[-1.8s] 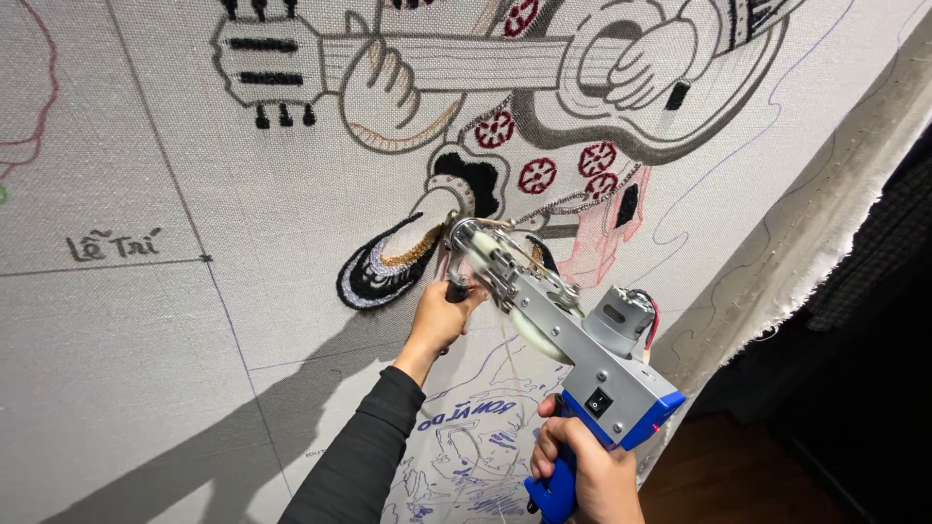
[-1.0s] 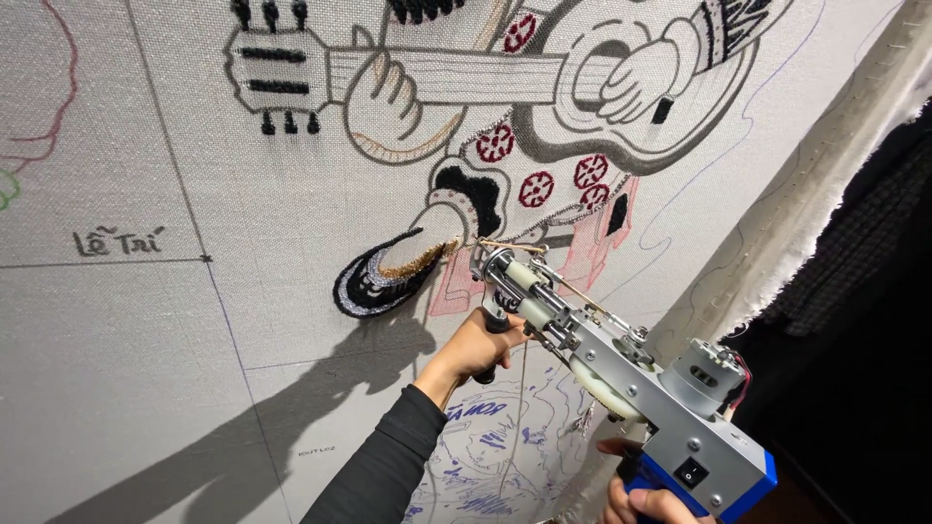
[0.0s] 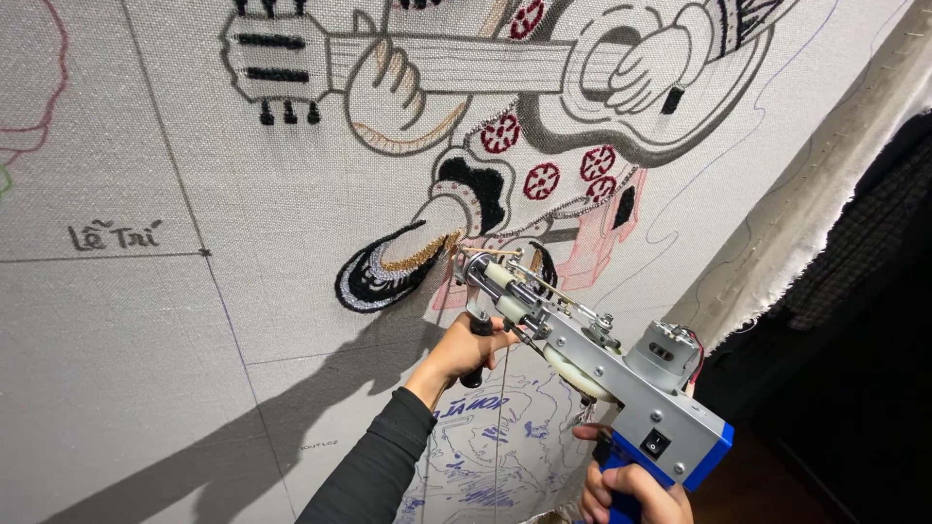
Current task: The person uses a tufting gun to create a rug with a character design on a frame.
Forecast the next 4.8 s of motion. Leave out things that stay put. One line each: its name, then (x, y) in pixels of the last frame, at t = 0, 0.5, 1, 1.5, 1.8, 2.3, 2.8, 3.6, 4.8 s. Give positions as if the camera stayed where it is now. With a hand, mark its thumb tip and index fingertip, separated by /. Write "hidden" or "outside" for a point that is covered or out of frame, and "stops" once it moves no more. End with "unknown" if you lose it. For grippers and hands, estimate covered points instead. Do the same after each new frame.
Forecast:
blue and silver tufting gun: (603, 367) (557, 341) (559, 333) (568, 328) (604, 355) (633, 375) (614, 373) (553, 343) (606, 353)
left hand: (515, 337)/(514, 336) (481, 305)/(477, 304) (480, 291)/(475, 275) (486, 289)/(482, 286) (511, 313)/(510, 312) (529, 332)/(525, 337) (522, 340)/(516, 342) (488, 303)/(474, 306) (512, 307)/(508, 304)
right hand: (617, 472)/(585, 434) (541, 427)/(525, 402) (544, 416)/(533, 399) (557, 412)/(544, 394) (615, 465)/(595, 423) (658, 475)/(612, 436) (632, 486)/(600, 441) (548, 439)/(532, 402) unknown

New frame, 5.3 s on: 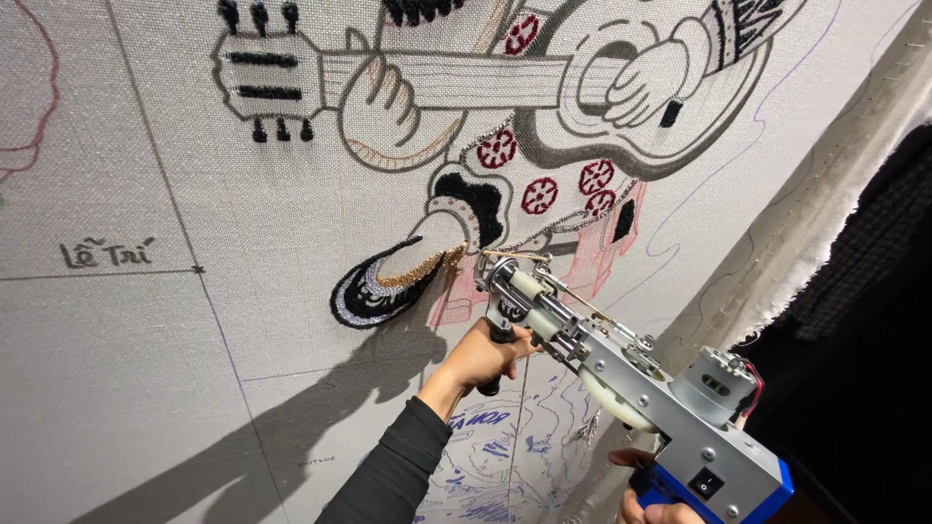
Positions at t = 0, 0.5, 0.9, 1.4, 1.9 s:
blue and silver tufting gun: (641, 392) (620, 389) (611, 379) (564, 356) (565, 346)
left hand: (533, 345)/(536, 346) (524, 354)/(524, 351) (520, 349)/(519, 348) (479, 317)/(481, 315) (478, 309)/(481, 302)

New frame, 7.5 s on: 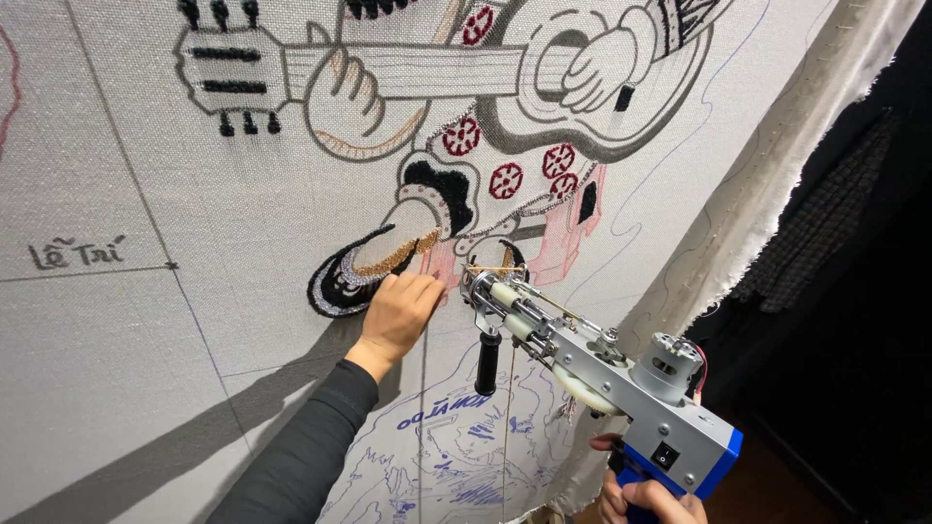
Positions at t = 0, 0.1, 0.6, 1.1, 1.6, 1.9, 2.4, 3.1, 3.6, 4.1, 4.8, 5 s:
blue and silver tufting gun: hidden (607, 382) (576, 384) (556, 365) (554, 365) (556, 363) (575, 352) (584, 338) (585, 334) (575, 326) (523, 318) (520, 313)
left hand: (433, 295)/(438, 281) (450, 319)/(442, 311) (484, 356)/(483, 333) (459, 343)/(459, 352) (458, 343)/(458, 350) (460, 342)/(461, 350) (482, 337)/(483, 326) (492, 313)/(498, 312) (497, 316)/(497, 318) (493, 310)/(490, 308) (463, 284)/(458, 293) (462, 277)/(457, 286)

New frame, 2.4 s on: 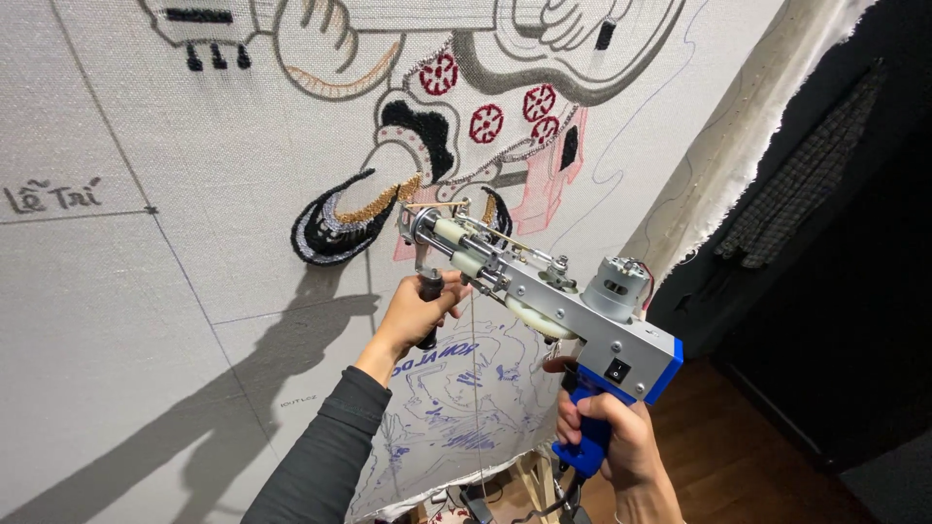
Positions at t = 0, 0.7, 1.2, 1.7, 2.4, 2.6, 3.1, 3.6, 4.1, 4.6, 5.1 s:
blue and silver tufting gun: (556, 303) (566, 290) (567, 285) (557, 278) (505, 272) (502, 267) (503, 265) (521, 271) (606, 299) (632, 314) (627, 319)
left hand: (464, 291)/(465, 281) (475, 268)/(481, 269) (479, 272)/(480, 274) (475, 266)/(473, 265) (445, 241)/(441, 251) (444, 233)/(439, 244) (446, 229)/(441, 241) (457, 234)/(453, 239) (507, 260)/(507, 257) (437, 212)/(418, 197) (433, 250)/(426, 242)
right hand: (585, 407)/(551, 366) (583, 386)/(555, 352) (584, 381)/(551, 347) (571, 374)/(541, 340) (492, 345)/(484, 331) (490, 343)/(484, 332) (495, 334)/(488, 324) (516, 345)/(507, 328) (621, 393)/(589, 351) (645, 418)/(609, 368) (643, 417)/(610, 372)

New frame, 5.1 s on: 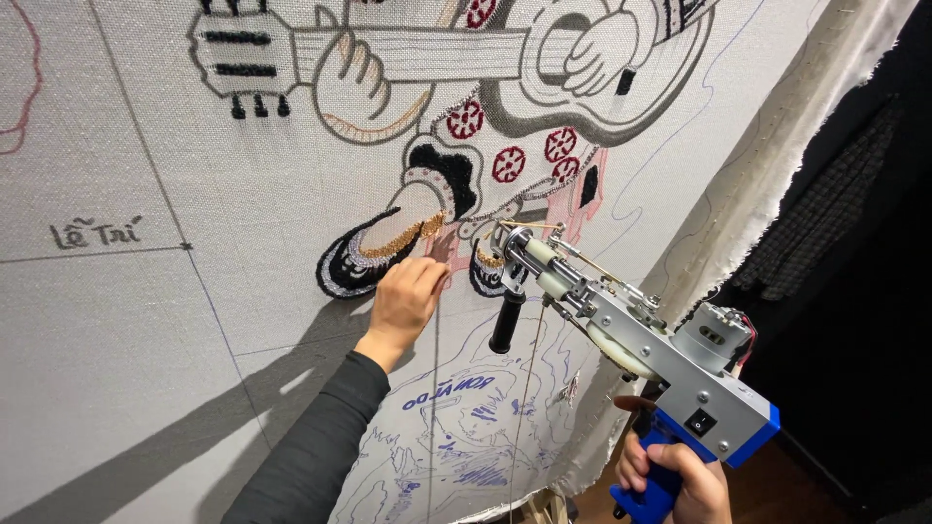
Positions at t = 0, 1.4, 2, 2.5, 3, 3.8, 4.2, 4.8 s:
left hand: (449, 276)/(443, 268) (432, 261)/(424, 260) (429, 234)/(423, 232) (431, 239)/(421, 234) (461, 269)/(451, 264) (451, 210)/(446, 210) (461, 223)/(443, 209) (454, 219)/(444, 215)
right hand: (658, 451)/(624, 402) (657, 461)/(622, 416) (656, 466)/(619, 419) (654, 470)/(618, 420) (661, 465)/(624, 420) (658, 465)/(623, 420) stops

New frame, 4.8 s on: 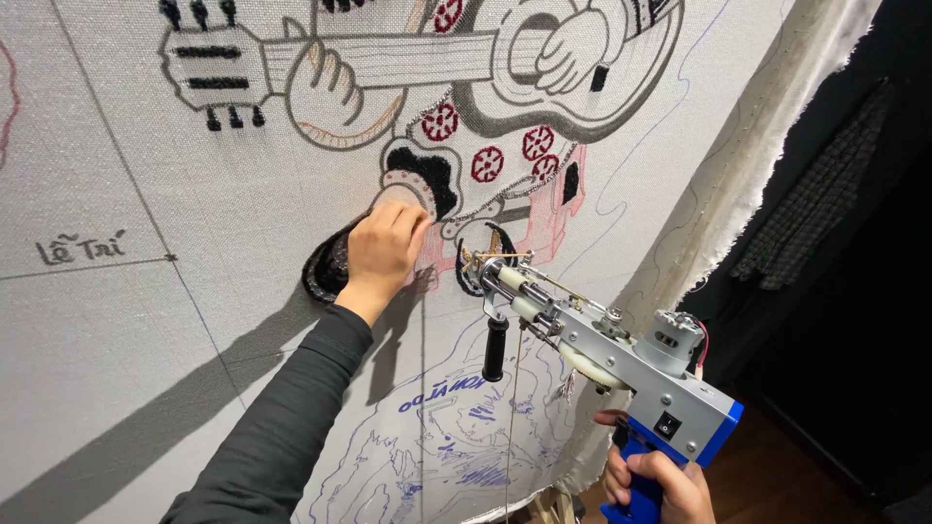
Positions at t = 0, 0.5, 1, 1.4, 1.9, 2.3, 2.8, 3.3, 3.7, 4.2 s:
blue and silver tufting gun: (612, 355) (614, 355) (612, 355) (610, 351) (603, 353) (608, 355) (606, 358) (533, 376) (470, 419) (536, 437)
left hand: (430, 222)/(420, 218) (417, 212)/(414, 208) (430, 208)/(421, 206) (419, 205)/(408, 215) (423, 243)/(398, 260) (410, 235)/(388, 262) (402, 236)/(390, 249) (446, 374)/(438, 348) (377, 416)/(379, 428) (428, 431)/(428, 423)
right hand: (637, 463)/(603, 417) (640, 462)/(605, 417) (637, 464)/(604, 419) (638, 458)/(604, 415) (630, 461)/(597, 419) (635, 464)/(601, 421) (635, 468)/(600, 426) (594, 486)/(549, 437) (517, 496)/(503, 472) (577, 501)/(562, 466)

